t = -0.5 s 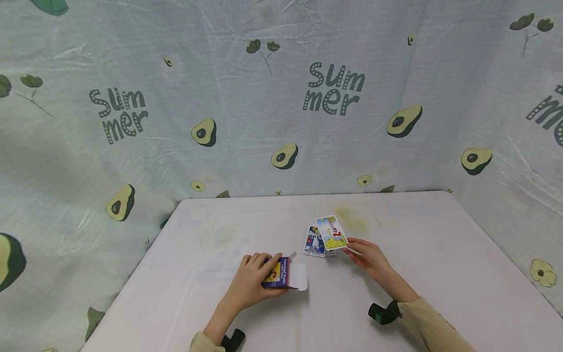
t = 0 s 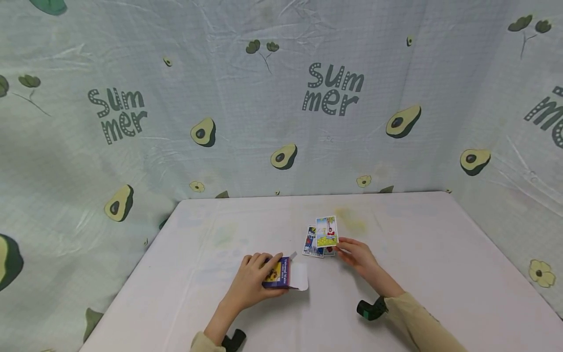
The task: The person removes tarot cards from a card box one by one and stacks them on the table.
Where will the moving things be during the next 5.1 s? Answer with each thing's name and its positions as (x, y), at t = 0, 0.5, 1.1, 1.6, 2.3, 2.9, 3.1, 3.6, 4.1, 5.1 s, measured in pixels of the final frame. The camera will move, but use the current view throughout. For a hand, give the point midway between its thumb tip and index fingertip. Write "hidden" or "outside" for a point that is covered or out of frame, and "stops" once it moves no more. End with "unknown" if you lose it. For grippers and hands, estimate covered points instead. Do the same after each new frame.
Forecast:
purple tarot card box: (277, 273) (277, 273) (280, 271) (279, 271) (280, 274) (289, 274) (292, 274) (301, 272) (315, 271) (327, 272)
tarot card with yellow-green and light blue picture: (326, 232) (322, 235) (319, 238) stops
left hand: (281, 272) (281, 273) (284, 272) (283, 272) (283, 274) (293, 274) (296, 274) (304, 273) (316, 274) (328, 276)
right hand: (335, 241) (329, 243) (327, 245) (327, 249) (329, 251) (334, 249) (338, 248) (349, 243) (359, 238) (363, 234)

